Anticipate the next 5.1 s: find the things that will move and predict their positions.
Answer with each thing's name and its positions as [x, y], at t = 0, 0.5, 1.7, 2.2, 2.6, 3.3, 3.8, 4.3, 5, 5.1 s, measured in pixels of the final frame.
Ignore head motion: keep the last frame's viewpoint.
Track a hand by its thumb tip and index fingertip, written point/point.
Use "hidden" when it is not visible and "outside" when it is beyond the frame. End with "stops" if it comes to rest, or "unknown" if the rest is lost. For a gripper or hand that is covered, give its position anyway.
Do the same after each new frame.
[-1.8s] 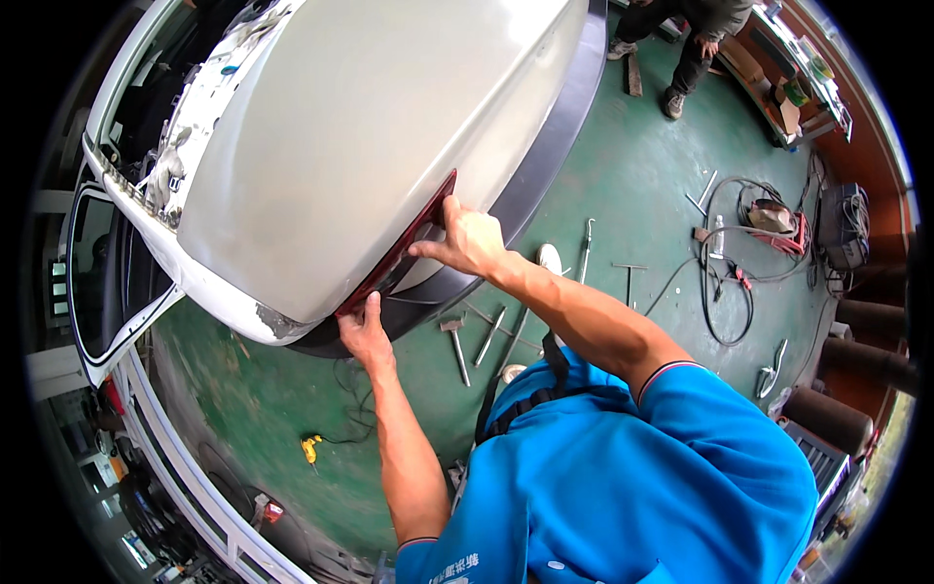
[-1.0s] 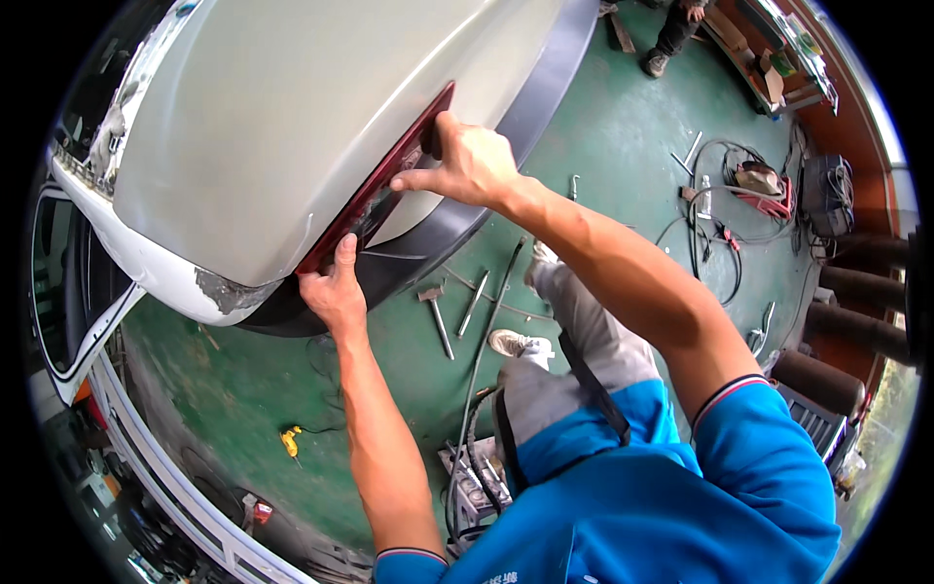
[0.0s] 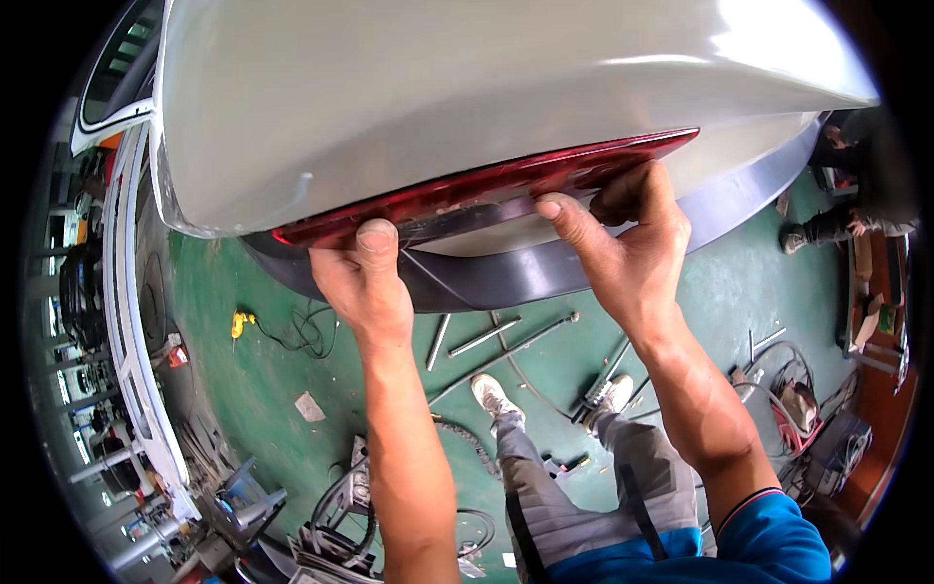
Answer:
red tail light assembly: [482, 197] [471, 189] [431, 195] [496, 173] [462, 212] hidden hidden hidden hidden hidden
left hand: [367, 237]/[349, 190] [376, 217]/[360, 178] [422, 204]/[373, 185] [411, 314]/[380, 300] [417, 250]/[367, 207] [396, 261]/[376, 213] [457, 310]/[424, 245] [489, 311]/[458, 270] [396, 250]/[357, 194] [410, 257]/[373, 201]
right hand: [541, 201]/[610, 204] [575, 176]/[616, 203] [500, 239]/[504, 225] [516, 233]/[527, 224] [522, 238]/[530, 233] [630, 256]/[674, 235] [643, 285]/[681, 270] [641, 279]/[676, 263] [473, 227]/[494, 205] [485, 236]/[505, 214]

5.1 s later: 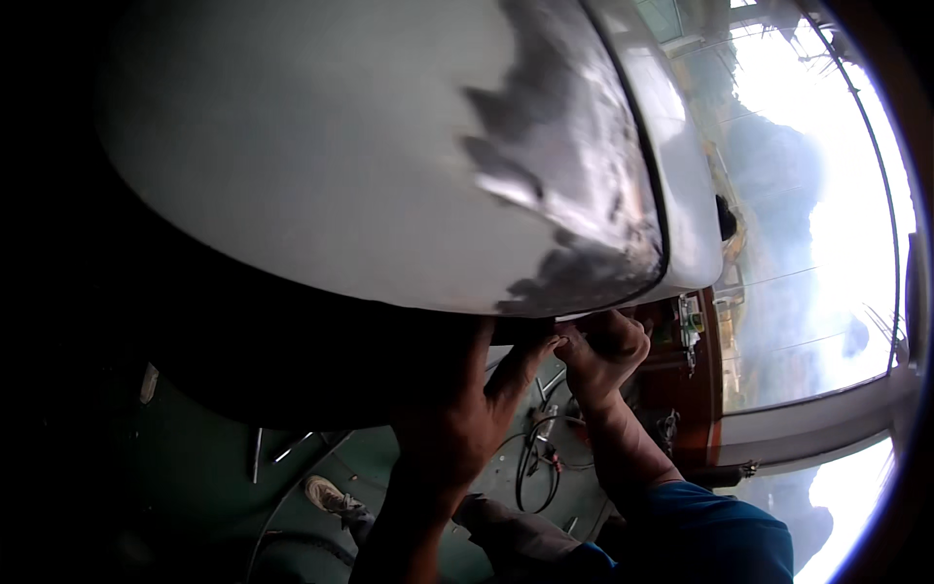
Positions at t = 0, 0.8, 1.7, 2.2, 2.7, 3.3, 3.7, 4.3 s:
red tail light assembly: hidden [507, 320] [515, 325] [520, 321] [524, 298] [553, 284] [559, 281] [562, 283]
left hand: [541, 342]/[496, 285] [491, 330]/[426, 294] [498, 346]/[450, 303] [503, 347]/[449, 290] [490, 328]/[434, 278] [508, 322]/[439, 261] [542, 317]/[460, 240] [565, 306]/[475, 238]
right hand: [541, 324]/[560, 307] [604, 286]/[627, 256] [610, 288]/[625, 256] [608, 287]/[623, 254] [598, 280]/[626, 250] [574, 289]/[590, 290] [578, 292]/[588, 285] [583, 294]/[571, 309]

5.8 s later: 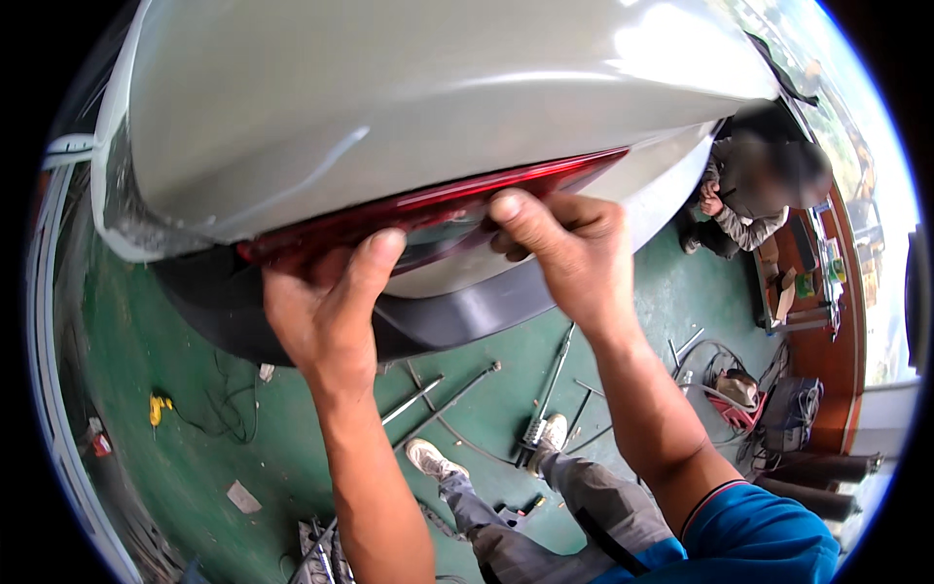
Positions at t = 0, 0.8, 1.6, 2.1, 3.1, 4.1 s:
red tail light assembly: [435, 216] [430, 213] [340, 105] [322, 133] [485, 207] [437, 226]
left hand: [385, 230]/[312, 182] [340, 230]/[306, 199] [358, 218]/[280, 155] [333, 233]/[281, 177] [338, 261]/[277, 205] [376, 260]/[320, 227]
right hand: [495, 202]/[504, 235] [464, 330]/[474, 329] [533, 498]/[536, 493] [535, 456]/[537, 449] [556, 199]/[589, 193] [544, 201]/[591, 205]

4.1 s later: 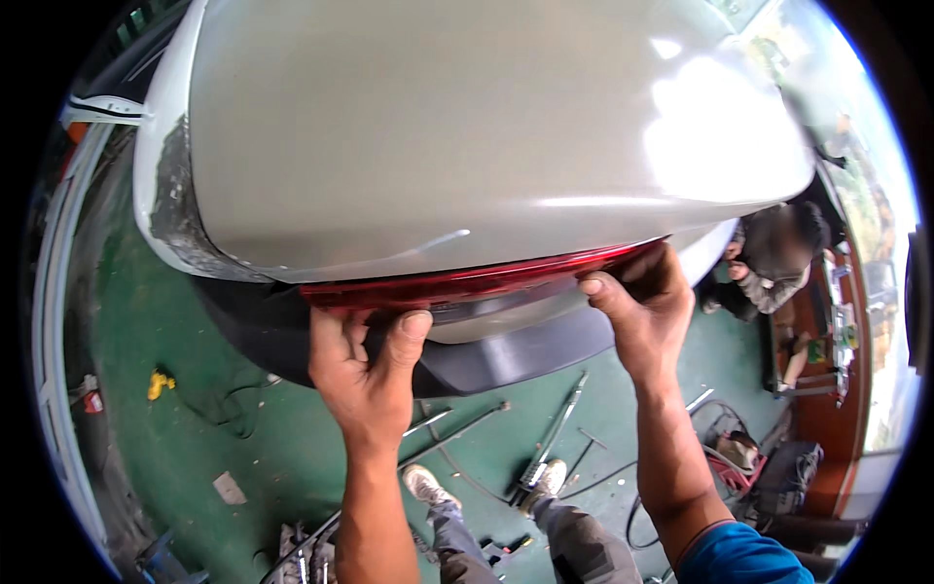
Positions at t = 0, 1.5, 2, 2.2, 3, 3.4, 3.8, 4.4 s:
red tail light assembly: [482, 286] [488, 326] [473, 302] [495, 325] [509, 355] [507, 356] [490, 341] [435, 320]
left hand: [421, 313]/[369, 269] [410, 327]/[356, 288] [409, 335]/[353, 298] [421, 363]/[357, 327] [432, 403]/[371, 371] [423, 394]/[360, 358] [411, 376]/[351, 338] [388, 336]/[327, 291]
right hand: [584, 273]/[626, 279] [602, 270]/[628, 250] [649, 255]/[668, 229] [657, 264]/[665, 233] [678, 269]/[664, 240] [676, 270]/[662, 243] [673, 270]/[665, 241] [638, 269]/[654, 241]

